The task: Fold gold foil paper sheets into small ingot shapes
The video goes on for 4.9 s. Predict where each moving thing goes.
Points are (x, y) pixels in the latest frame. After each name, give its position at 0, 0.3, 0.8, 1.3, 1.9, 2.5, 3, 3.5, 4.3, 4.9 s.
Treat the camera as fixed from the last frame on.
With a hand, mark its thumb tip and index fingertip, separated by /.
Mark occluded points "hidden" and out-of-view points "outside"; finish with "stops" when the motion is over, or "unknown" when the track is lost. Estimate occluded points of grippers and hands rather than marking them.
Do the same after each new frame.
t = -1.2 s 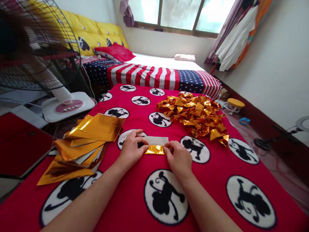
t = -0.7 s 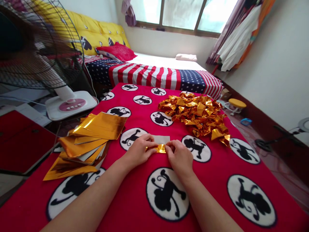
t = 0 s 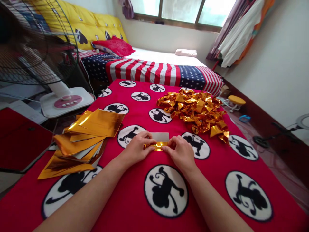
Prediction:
gold foil sheet with grey backing: (158, 142) (159, 142) (158, 142) (153, 140) (162, 143) (162, 141) (158, 142) (159, 141) (161, 134) (160, 133)
left hand: (155, 147)/(159, 145) (155, 148)/(159, 145) (153, 147)/(157, 144) (184, 144)/(186, 129) (165, 139)/(162, 125) (151, 137)/(152, 125) (154, 137)/(151, 125) (154, 136)/(150, 123) (156, 133)/(153, 129) (159, 134)/(157, 128)
right hand: (164, 147)/(170, 148) (174, 144)/(174, 142) (155, 164)/(164, 141) (161, 161)/(162, 144) (160, 161)/(166, 141) (132, 165)/(149, 134) (164, 151)/(172, 137) (164, 145)/(170, 131) (170, 138)/(170, 142) (162, 146)/(162, 151)

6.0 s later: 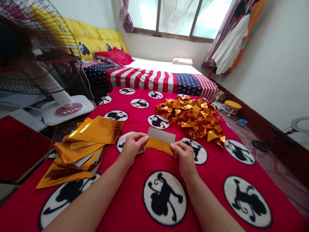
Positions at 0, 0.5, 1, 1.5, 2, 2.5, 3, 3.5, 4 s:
gold foil sheet with grey backing: (160, 140) (158, 141) (161, 139) (147, 128) (158, 137) (158, 140) (151, 133) (153, 141) (153, 141)
left hand: (150, 137)/(148, 138) (146, 141)/(152, 139) (157, 146)/(161, 145) (144, 131)/(140, 129) (154, 137)/(151, 134) (147, 132)/(147, 137) (147, 134)/(146, 132) (154, 149)/(154, 152) (151, 156)/(154, 155)
right hand: (171, 145)/(173, 152) (165, 149)/(166, 157) (165, 145)/(165, 155) (164, 142)/(160, 145) (161, 146)/(161, 146) (160, 148)/(161, 149) (165, 142)/(166, 142) (167, 150)/(164, 148) (162, 153)/(160, 154)

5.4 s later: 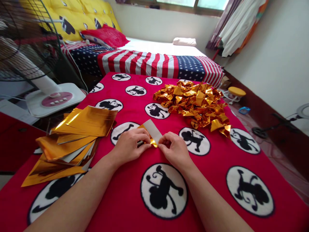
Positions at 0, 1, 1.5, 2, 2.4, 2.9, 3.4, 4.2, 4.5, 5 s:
left hand: (151, 145)/(150, 146) (151, 142)/(150, 145) (151, 141)/(148, 145) (152, 141)/(147, 144) (152, 141)/(147, 145) (152, 141)/(147, 145) (152, 141)/(147, 144) (150, 140)/(149, 140) (150, 140)/(149, 141) (145, 141)/(145, 139)
right hand: (161, 145)/(160, 146) (161, 144)/(160, 145) (161, 144)/(160, 145) (161, 144)/(160, 146) (163, 145)/(160, 145) (159, 144)/(160, 147) (160, 143)/(160, 148) (159, 144)/(160, 147) (155, 145)/(154, 146) (151, 141)/(156, 144)

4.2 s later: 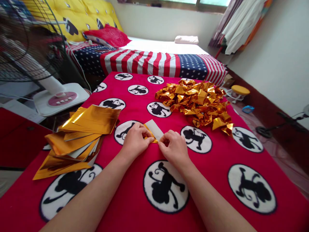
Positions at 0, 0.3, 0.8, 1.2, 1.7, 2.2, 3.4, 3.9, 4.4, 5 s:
gold foil sheet with grey backing: (154, 131) (153, 130) (151, 130) (151, 131) (151, 130) (154, 132) (160, 135) (161, 134) stops
left hand: (152, 138)/(151, 138) (152, 138)/(151, 139) (147, 139)/(147, 137) (147, 139)/(147, 137) (148, 138)/(154, 139) (149, 138)/(154, 139) (154, 144)/(158, 146) stops
right hand: (161, 142)/(162, 145) (157, 143)/(156, 144) (153, 139)/(158, 142) (156, 136)/(159, 138) (154, 133)/(160, 136) (163, 141)/(165, 138) (169, 146)/(163, 144) (164, 145)/(162, 147) (162, 148)/(161, 149) (161, 143)/(162, 146)

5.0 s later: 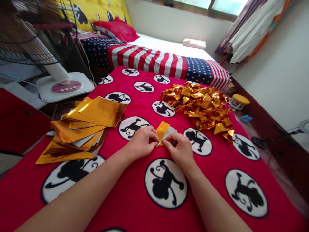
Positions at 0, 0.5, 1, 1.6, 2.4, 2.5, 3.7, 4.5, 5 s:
gold foil sheet with grey backing: (166, 132) (166, 131) (166, 132) (166, 132) (166, 131) (166, 131) (166, 138) (166, 146) (167, 151)
left hand: (156, 142)/(160, 145) (159, 143)/(160, 145) (158, 147)/(160, 145) (161, 143)/(160, 146) (160, 144)/(162, 143) (160, 144)/(163, 142) (158, 142)/(162, 145) (157, 138)/(157, 138) (159, 141)/(162, 143)
right hand: (164, 141)/(165, 144) (165, 141)/(165, 142) (165, 141)/(166, 143) (167, 141)/(166, 143) (165, 141)/(165, 143) (165, 141)/(166, 143) (162, 125)/(163, 121) (172, 139)/(173, 139) (174, 146)/(176, 149)

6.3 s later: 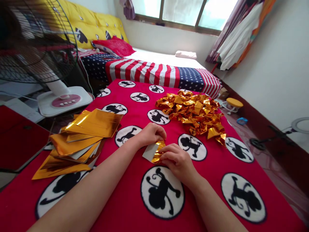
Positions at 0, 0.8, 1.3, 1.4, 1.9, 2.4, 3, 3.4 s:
gold foil sheet with grey backing: (154, 152) (157, 147) (160, 144) (160, 144) (161, 142) (162, 144) stops
left hand: (161, 140)/(166, 141) (154, 156)/(154, 159) (151, 153)/(158, 150) (153, 151)/(158, 149) (156, 151)/(158, 150) (156, 153)/(157, 153) (155, 150)/(154, 153) (155, 150)/(153, 154)
right hand: (163, 158)/(159, 162) (161, 159)/(160, 161) (161, 160)/(159, 153) (161, 159)/(158, 152) (162, 154)/(159, 152) (161, 154)/(159, 154) (164, 152)/(165, 157) (164, 152)/(165, 157)

